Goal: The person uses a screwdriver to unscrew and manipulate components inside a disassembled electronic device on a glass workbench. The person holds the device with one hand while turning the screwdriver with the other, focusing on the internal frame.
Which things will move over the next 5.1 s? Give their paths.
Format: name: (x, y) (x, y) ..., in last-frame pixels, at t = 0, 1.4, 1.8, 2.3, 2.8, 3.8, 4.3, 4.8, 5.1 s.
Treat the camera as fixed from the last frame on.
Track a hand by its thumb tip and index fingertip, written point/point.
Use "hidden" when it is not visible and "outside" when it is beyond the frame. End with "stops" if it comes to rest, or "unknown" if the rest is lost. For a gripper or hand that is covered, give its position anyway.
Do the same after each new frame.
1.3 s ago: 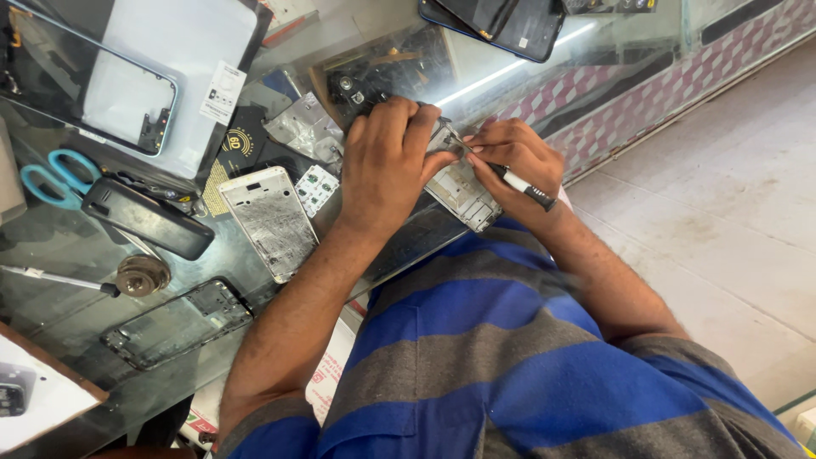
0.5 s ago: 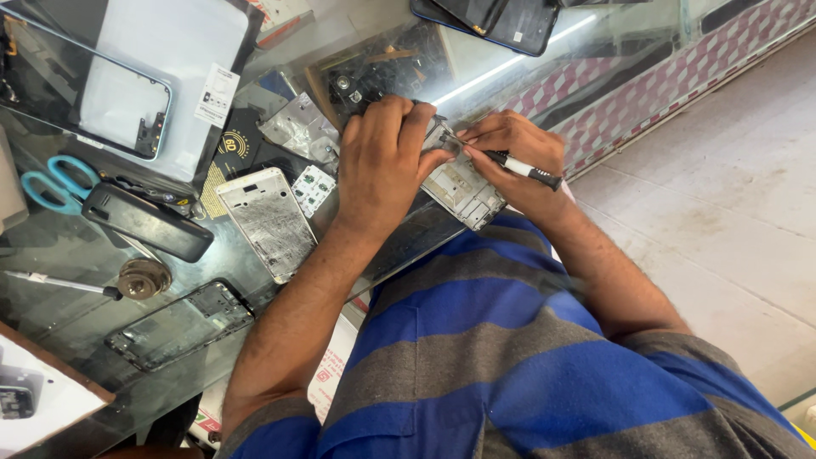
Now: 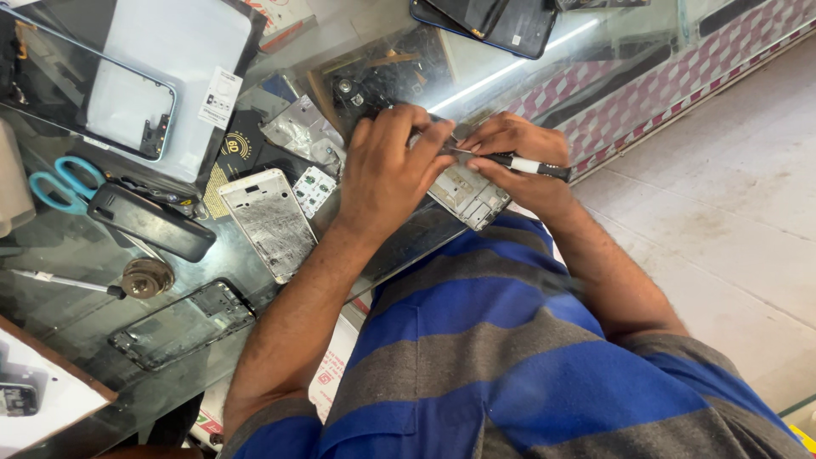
black and white screwdriver: (516, 163) (542, 143) (516, 162) (516, 169) (516, 168) (514, 172) (509, 173) (513, 167) (513, 167)
left hand: (451, 164)/(446, 127) (425, 124)/(412, 102) (452, 155)/(428, 116) (445, 156)/(434, 108) stops
right hand: (464, 164)/(479, 152) (506, 128)/(520, 118) (478, 152)/(485, 144) (474, 158)/(477, 152) (474, 160)/(472, 154) stops

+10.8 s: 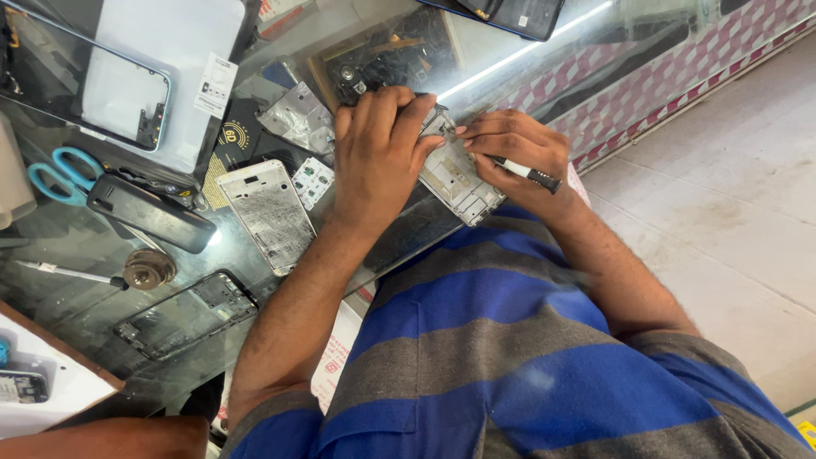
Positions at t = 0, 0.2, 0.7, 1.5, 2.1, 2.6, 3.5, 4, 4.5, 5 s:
silver disassembled phone chassis: (455, 171) (456, 170) (456, 173) (458, 180) (447, 190) (439, 190) (451, 179) stops
left hand: (444, 145)/(431, 97) (442, 146)/(431, 98) (442, 147)/(430, 102) (444, 150)/(433, 104) (433, 161)/(419, 116) (431, 162)/(417, 117) (438, 152)/(425, 108) (436, 151)/(423, 105) (436, 155)/(424, 106) (436, 159)/(424, 106)
right hand: (472, 148)/(471, 145) (466, 149)/(467, 144) (467, 151)/(466, 145) (471, 153)/(471, 145) (460, 163)/(457, 156) (462, 159)/(467, 159) (468, 154)/(466, 148) (467, 152)/(464, 147) (467, 155)/(463, 149) (456, 155)/(455, 150)

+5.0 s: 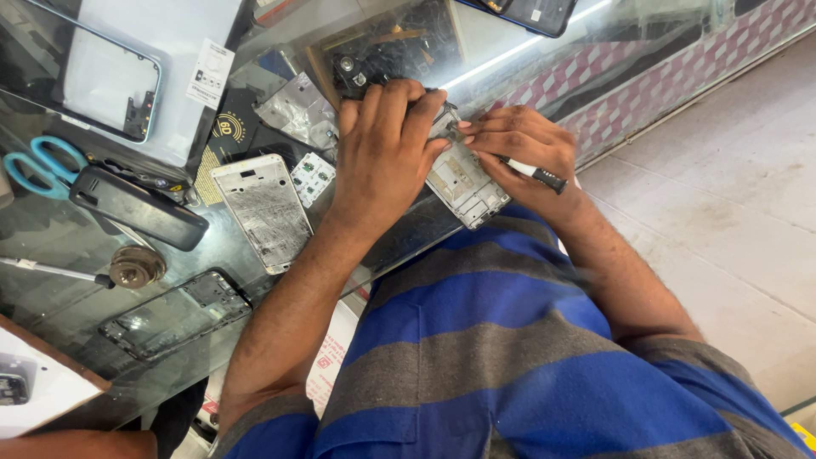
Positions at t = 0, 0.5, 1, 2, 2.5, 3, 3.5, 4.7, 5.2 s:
black and white screwdriver: (520, 167) (523, 166) (521, 166) (539, 162) (611, 147) (542, 157) (518, 147) stops
silver disassembled phone chassis: (460, 175) (463, 174) (465, 174) (467, 173) (471, 162) (472, 164) (457, 164) stops
left hand: (449, 151)/(441, 95) (448, 150)/(441, 95) (450, 149)/(444, 95) (468, 161)/(462, 144) (466, 155)/(432, 157) (450, 121)/(436, 89) (441, 134)/(437, 98) stops
right hand: (470, 149)/(470, 143) (477, 148)/(474, 142) (478, 148)/(478, 140) (492, 167)/(497, 146) (585, 150)/(569, 130) (509, 146)/(514, 131) (475, 134)/(479, 127) stops

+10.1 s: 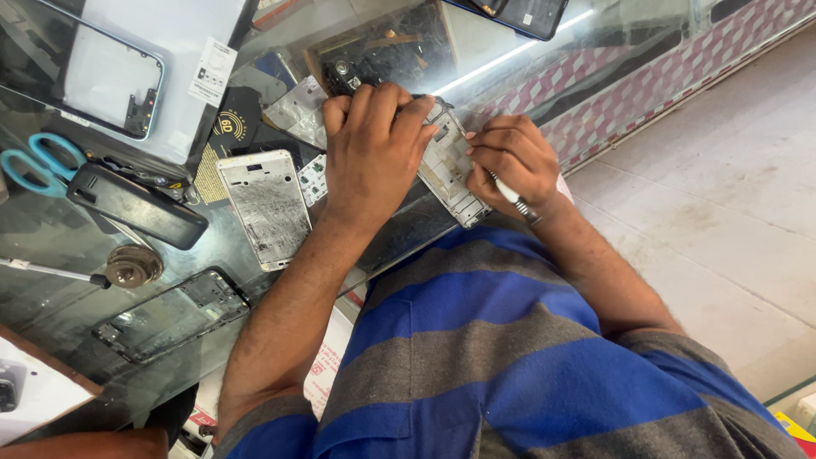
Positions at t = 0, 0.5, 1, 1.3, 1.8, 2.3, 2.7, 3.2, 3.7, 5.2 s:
black and white screwdriver: (506, 191) (525, 164) (513, 177) (510, 177) (514, 169) (515, 163) (512, 166) (517, 158) (511, 161) (511, 154)
right hand: (476, 152)/(475, 153) (484, 147)/(484, 141) (478, 149)/(478, 149) (476, 147)/(477, 147) (474, 150)/(475, 147) (473, 147)/(474, 143) (468, 154)/(466, 144) (474, 149)/(473, 137) (465, 147)/(471, 142) (465, 140)/(468, 135)

